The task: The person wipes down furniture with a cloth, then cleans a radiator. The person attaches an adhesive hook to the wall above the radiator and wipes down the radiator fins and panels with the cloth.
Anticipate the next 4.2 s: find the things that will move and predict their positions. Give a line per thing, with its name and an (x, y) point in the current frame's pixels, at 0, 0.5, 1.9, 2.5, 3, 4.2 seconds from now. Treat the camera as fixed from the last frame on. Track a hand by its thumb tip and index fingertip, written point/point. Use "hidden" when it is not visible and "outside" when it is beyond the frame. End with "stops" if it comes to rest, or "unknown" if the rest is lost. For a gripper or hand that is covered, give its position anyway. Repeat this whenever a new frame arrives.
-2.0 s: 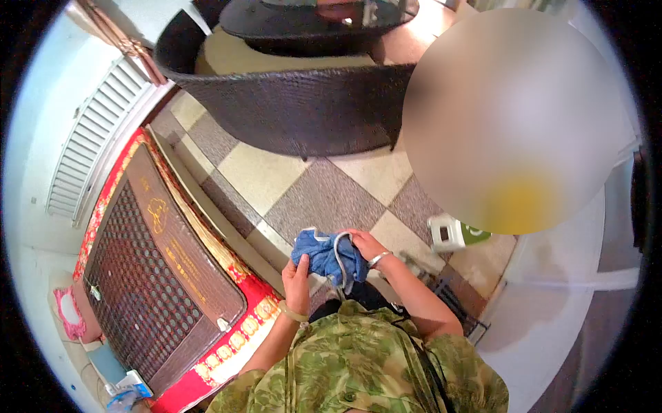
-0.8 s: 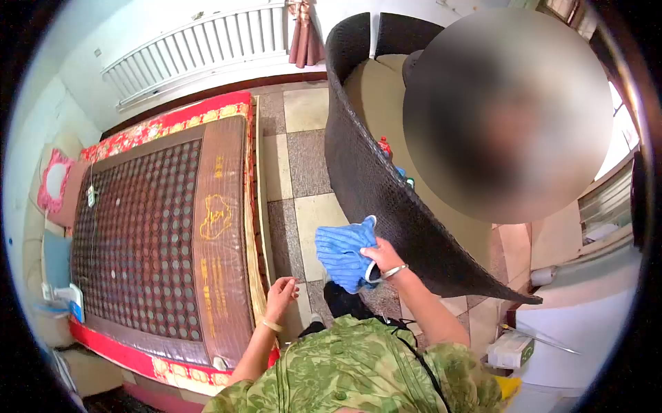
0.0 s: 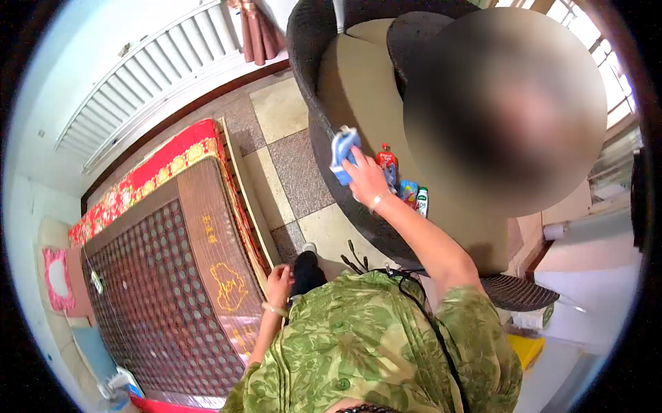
blue cloth with white trim: (344, 154) (353, 162) (489, 292) (537, 298) (538, 299) (512, 281)
left hand: (286, 267)/(288, 267) (305, 147)/(296, 132) (419, 199)/(405, 203) (413, 197)/(401, 200) (401, 228)/(369, 222) (434, 265)/(411, 274)
right hand: (354, 182)/(343, 162) (366, 197)/(359, 174) (471, 301)/(488, 288) (531, 301)/(542, 297) (536, 298)/(535, 296) (505, 283)/(502, 282)

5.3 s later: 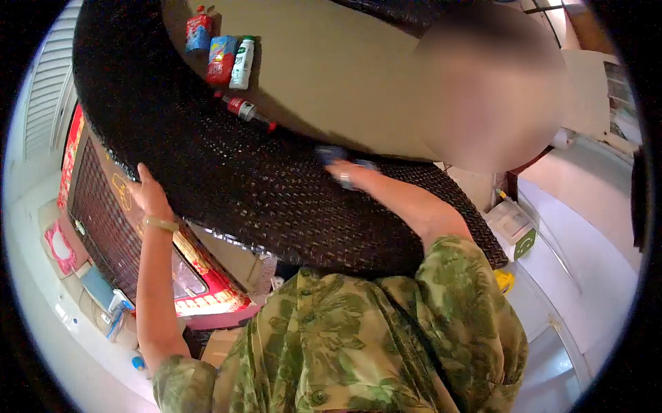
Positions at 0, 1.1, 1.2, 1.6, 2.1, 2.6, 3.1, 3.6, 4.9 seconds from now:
blue cloth with white trim: (341, 163) (386, 261) (439, 276) (434, 251) (463, 234) (396, 238) (371, 249) (388, 190) (371, 188)
left hand: (138, 163)/(126, 172) (195, 208)/(177, 182) (195, 208)/(178, 182) (257, 227)/(251, 200) (260, 239)/(254, 206) (253, 230)/(258, 210) (284, 265)/(305, 239) (282, 242)/(294, 219) (275, 232)/(288, 213)
right hand: (325, 170)/(328, 168) (382, 271)/(383, 264) (429, 280)/(442, 277) (440, 255)/(445, 241) (451, 225)/(450, 209) (394, 235)/(395, 210) (351, 248)/(368, 237) (386, 189)/(390, 178) (368, 188)/(364, 182)

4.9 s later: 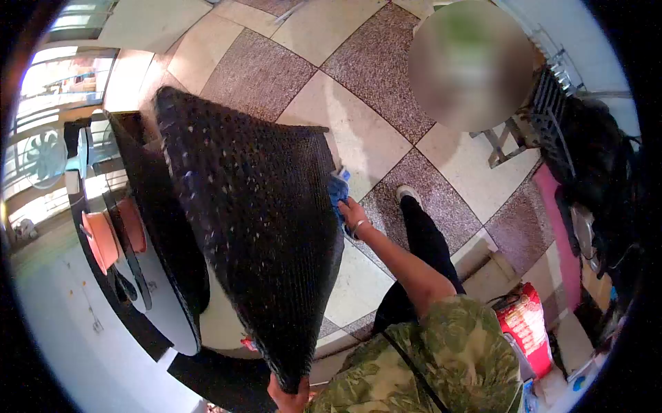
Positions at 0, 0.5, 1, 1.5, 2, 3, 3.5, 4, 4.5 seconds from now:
blue cloth with white trim: (339, 194) (321, 211) (350, 308) (320, 362) (336, 390) (306, 322) (305, 343) (332, 260) (331, 272)
left hand: (302, 374)/(287, 362) (303, 374)/(269, 357) (299, 372)/(265, 357) (395, 386)/(373, 378) (401, 393)/(394, 388) (382, 393)/(366, 382) (393, 343)/(369, 342) (392, 305)/(366, 301) (387, 273)/(364, 284)
right hand: (336, 201)/(337, 202) (312, 230)/(309, 225) (343, 319)/(346, 301) (327, 371)/(332, 352) (345, 390)/(340, 388) (311, 317)/(306, 315) (314, 334)/(310, 333) (329, 266)/(328, 266) (326, 277)/(325, 274)

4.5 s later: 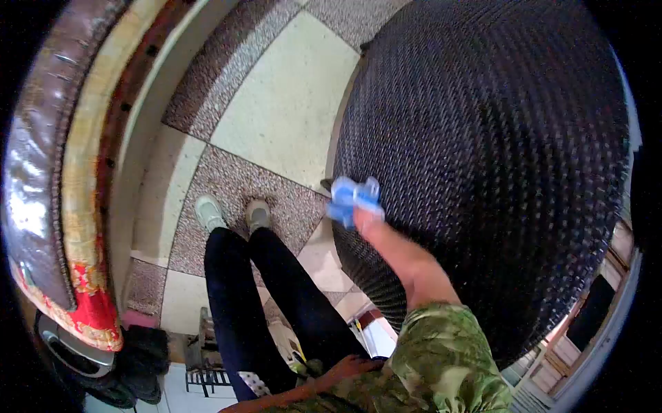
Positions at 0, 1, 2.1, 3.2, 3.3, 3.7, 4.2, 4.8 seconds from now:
blue cloth with white trim: (354, 200) (610, 285) hidden hidden hidden hidden hidden (571, 20)
left hand: (363, 369)/(379, 363) outside/(394, 390) unknown
right hand: (360, 195)/(358, 188) (575, 324)/(590, 303) unknown

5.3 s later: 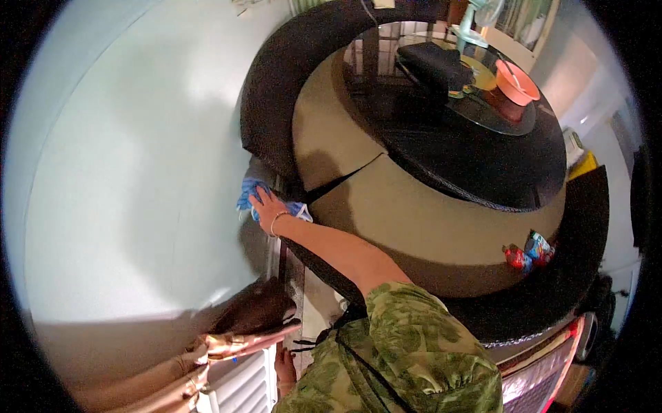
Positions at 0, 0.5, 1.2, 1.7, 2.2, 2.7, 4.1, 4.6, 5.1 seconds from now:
blue cloth with white trim: (263, 200) (305, 209) (437, 153) (397, 123) (447, 163) (434, 176) (433, 125) (365, 69) (406, 114)
left hand: (287, 352)/(286, 349) (265, 232)/(261, 218) (292, 218)/(290, 211) (282, 199)/(285, 192) (285, 206)/(288, 197) (291, 205)/(291, 199) (435, 142)/(440, 132) (376, 76)/(368, 69) (402, 119)/(406, 108)
right hand: (264, 219)/(251, 195) (320, 200)/(318, 194) (456, 161)/(468, 159) (388, 121)/(402, 114) (442, 167)/(447, 163) (447, 167)/(446, 168) (399, 291)/(395, 299) (395, 292)/(394, 298) (397, 285)/(394, 293)

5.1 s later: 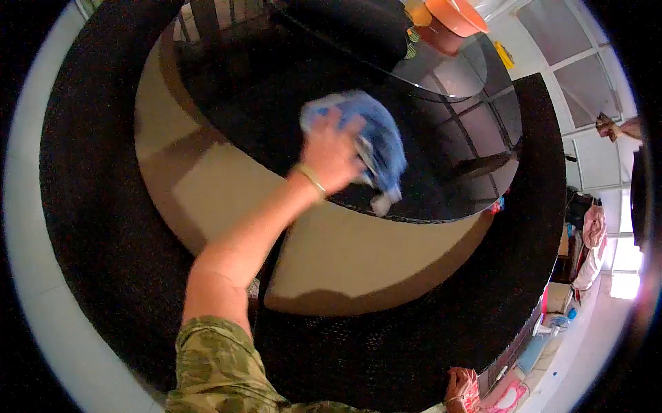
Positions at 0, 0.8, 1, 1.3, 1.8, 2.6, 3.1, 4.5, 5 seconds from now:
blue cloth with white trim: (359, 139) (425, 141) (463, 160) (364, 82) (233, 51) (351, 172) (496, 375) outside outside
left hand: (356, 155)/(353, 125) (430, 189)/(433, 165) (458, 192)/(461, 170) (363, 102)/(356, 84) (263, 61)/(252, 46) (317, 197)/(324, 184) (495, 383)/(496, 374) (458, 401)/(456, 398) outside
right hand: (454, 372)/(452, 375) (451, 374)/(452, 374) (451, 374)/(452, 373) (455, 373)/(454, 374) (451, 374)/(453, 374) (458, 377)/(458, 376) (488, 392)/(501, 372) outside outside

